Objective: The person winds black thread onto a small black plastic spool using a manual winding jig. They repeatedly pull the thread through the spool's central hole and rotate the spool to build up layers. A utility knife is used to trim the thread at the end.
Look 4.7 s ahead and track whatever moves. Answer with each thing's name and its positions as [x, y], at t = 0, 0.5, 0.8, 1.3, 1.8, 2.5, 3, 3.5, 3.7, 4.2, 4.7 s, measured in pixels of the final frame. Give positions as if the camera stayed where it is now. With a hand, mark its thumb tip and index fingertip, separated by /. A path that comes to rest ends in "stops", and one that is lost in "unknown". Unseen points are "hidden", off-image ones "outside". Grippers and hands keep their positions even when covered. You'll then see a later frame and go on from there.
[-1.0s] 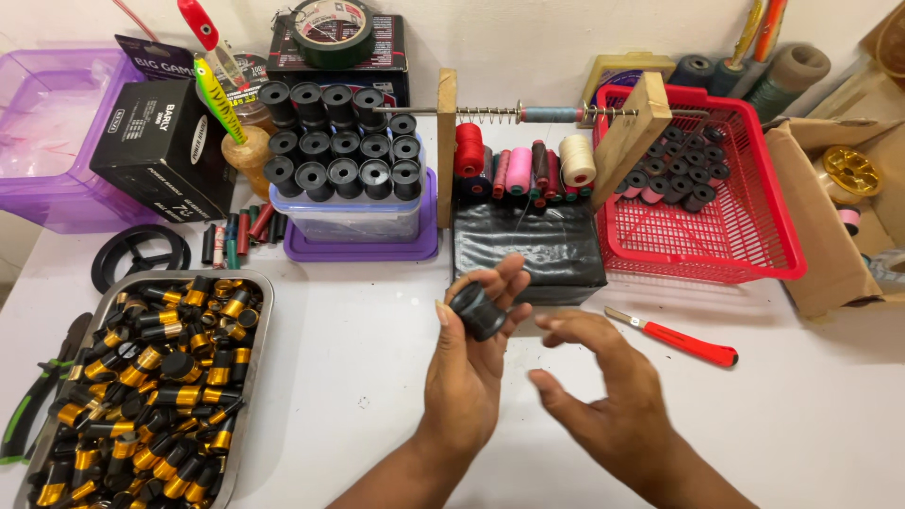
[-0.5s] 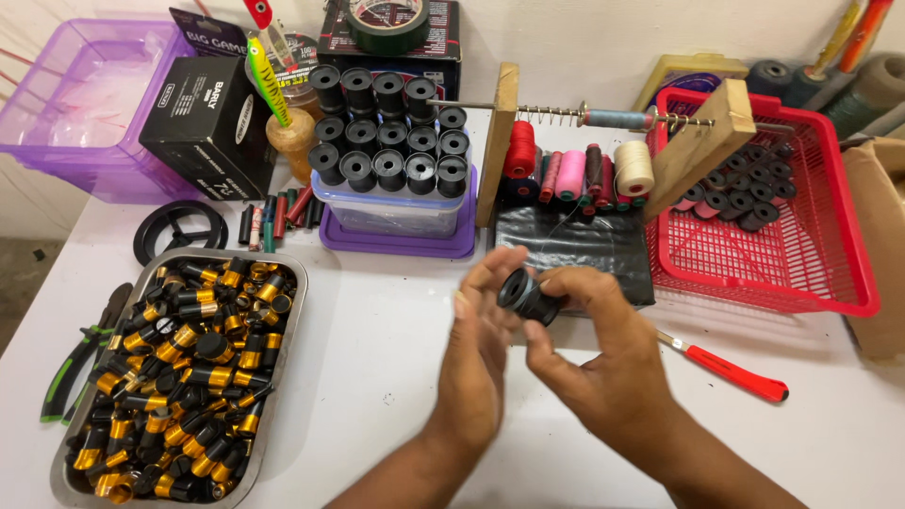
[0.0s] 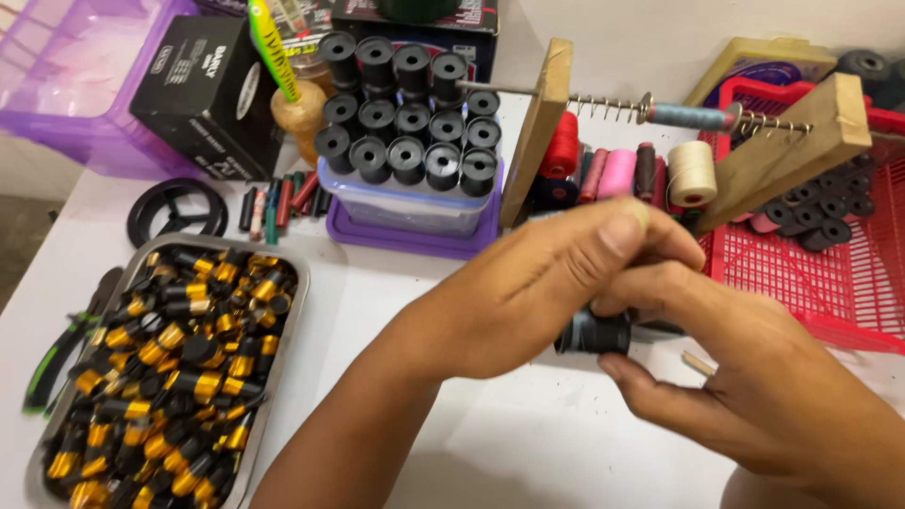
small black plastic spool: [594, 331] [602, 314] [596, 303] [594, 289] [593, 312] [597, 323] [599, 324] [599, 326] [601, 329] [637, 321] [682, 196]
left hand: [627, 225]/[692, 266] [610, 220]/[612, 253] [601, 224]/[591, 248] [599, 219]/[593, 236] [592, 198]/[589, 204] [589, 193]/[585, 199] [587, 191]/[583, 199] [588, 189]/[581, 196] [593, 193]/[578, 203] [592, 190]/[594, 219] [602, 249]/[597, 259]
right hand: [611, 371]/[597, 309] [621, 357]/[617, 283] [612, 346]/[607, 293] [607, 325]/[596, 285] [613, 349]/[602, 310] [611, 361]/[604, 316] [610, 362]/[604, 319] [613, 365]/[603, 319] [613, 367]/[603, 321] [661, 356]/[650, 295] [722, 194]/[707, 174]

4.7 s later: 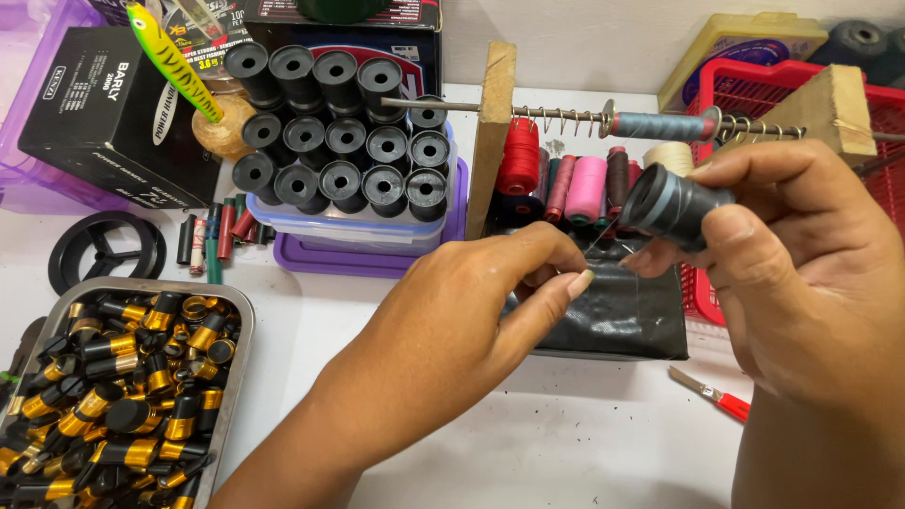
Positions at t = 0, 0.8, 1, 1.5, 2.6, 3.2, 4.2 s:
small black plastic spool: [676, 208] [591, 274] [588, 280] [577, 288] [576, 286] [574, 301] [591, 341]
left hand: [579, 284]/[575, 290] [534, 231]/[530, 230] [526, 210]/[521, 215] [521, 210]/[518, 209] [532, 226]/[514, 240] [493, 241]/[543, 193] [526, 234]/[534, 225]
right hand: [725, 208]/[706, 178] [616, 269]/[601, 248] [610, 293]/[593, 260] [611, 300]/[589, 282] [600, 313]/[585, 289] [590, 326]/[576, 303] [612, 380]/[589, 337]

